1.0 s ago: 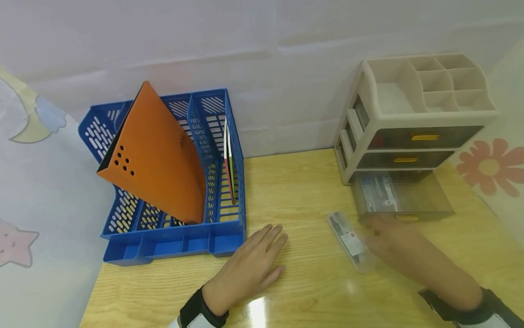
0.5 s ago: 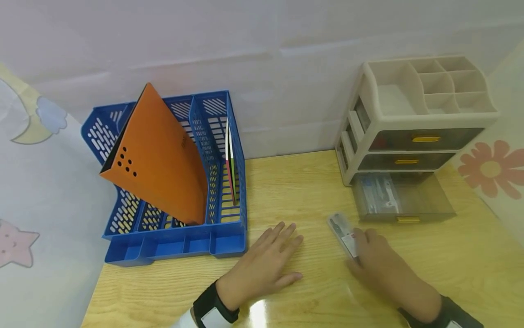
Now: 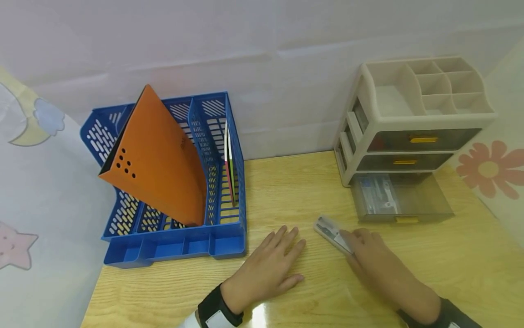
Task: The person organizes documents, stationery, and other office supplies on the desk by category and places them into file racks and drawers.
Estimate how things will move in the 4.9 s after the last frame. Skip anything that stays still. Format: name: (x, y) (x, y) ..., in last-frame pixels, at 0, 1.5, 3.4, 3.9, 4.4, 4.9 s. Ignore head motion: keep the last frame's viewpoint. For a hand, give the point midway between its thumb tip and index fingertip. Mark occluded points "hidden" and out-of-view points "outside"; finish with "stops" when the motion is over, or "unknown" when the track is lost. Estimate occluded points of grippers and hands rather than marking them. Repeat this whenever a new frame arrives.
clear plastic stationery case with white label: (337, 238) (410, 194) stops
right hand: (351, 245) (425, 209) (416, 204) (427, 212) (425, 229) (417, 226)

